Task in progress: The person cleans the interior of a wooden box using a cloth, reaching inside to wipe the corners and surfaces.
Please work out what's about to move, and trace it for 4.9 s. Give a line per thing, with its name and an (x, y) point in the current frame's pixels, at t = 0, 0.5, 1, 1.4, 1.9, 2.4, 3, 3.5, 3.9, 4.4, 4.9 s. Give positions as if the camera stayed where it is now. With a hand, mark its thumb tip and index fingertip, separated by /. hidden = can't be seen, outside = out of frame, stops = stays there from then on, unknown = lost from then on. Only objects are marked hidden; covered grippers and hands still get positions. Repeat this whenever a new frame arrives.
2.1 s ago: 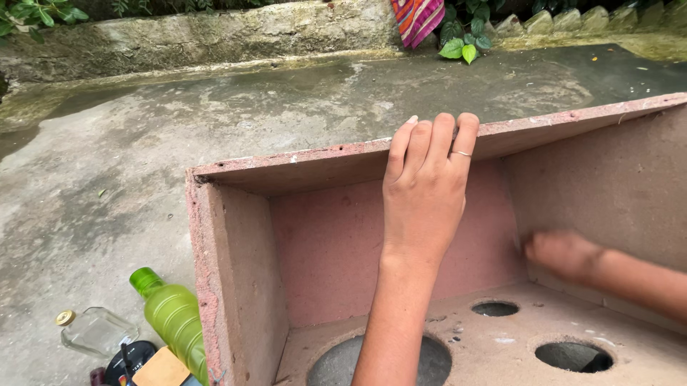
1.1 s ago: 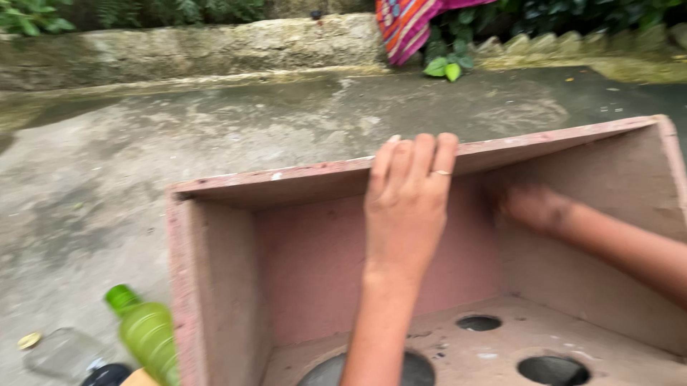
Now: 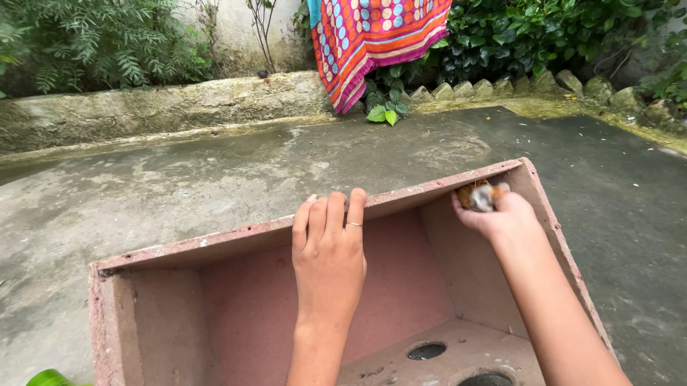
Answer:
wooden box with round holes: (349, 300) (359, 264) (361, 291) (366, 285) (374, 281) (367, 297) (368, 285) (359, 282) (362, 288) (360, 291) (361, 280)
orange and white cloth: (480, 196) (415, 217) (444, 203) (401, 222) (421, 211) (263, 258) (386, 223) (330, 246) (255, 260) (430, 219) (252, 271)
left hand: (347, 229)/(355, 191) (354, 215)/(362, 186) (348, 218)/(358, 189) (351, 220)/(357, 188) (283, 229)/(275, 202) (214, 215)/(213, 220) (202, 218)/(202, 219) stops
right hand: (488, 184)/(469, 173) (421, 183)/(411, 178) (452, 193)/(445, 182) (411, 207)/(409, 201) (419, 205)/(433, 202) (276, 269)/(278, 241) (394, 223)/(406, 206) (333, 248)/(344, 231) (261, 262)/(261, 247) (444, 216)/(439, 214) (245, 260)/(244, 259)

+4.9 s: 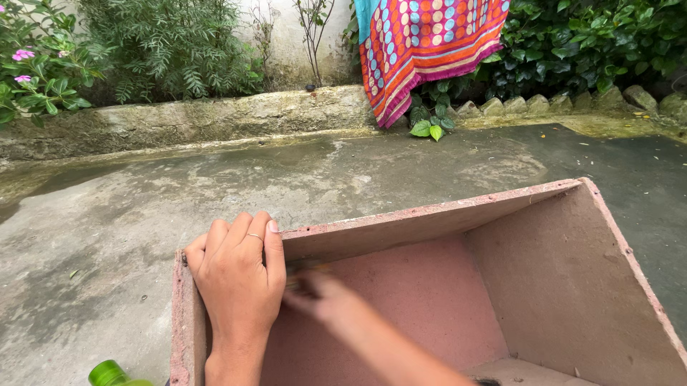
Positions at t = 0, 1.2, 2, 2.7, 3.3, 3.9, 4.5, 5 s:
wooden box with round holes: (424, 300) (426, 301) (421, 311) (434, 336) (437, 343) (440, 353) (408, 340) outside
orange and white cloth: (301, 279) (399, 255) (408, 249) (417, 243) (385, 248) (500, 348) (460, 302) (610, 256)
left hand: (272, 224)/(270, 224) (278, 223)/(274, 223) (279, 225)/(277, 221) (273, 230)/(275, 229) (275, 230)/(274, 232) (273, 235)/(267, 230) (390, 352)/(374, 311) (404, 366)/(392, 347)
right hand: (295, 267)/(293, 266) (413, 245)/(404, 243) (256, 252)/(242, 264) (443, 227)/(431, 230) (414, 233)/(413, 234) (512, 342)/(499, 326) (473, 315)/(470, 294) (633, 269)/(639, 239)

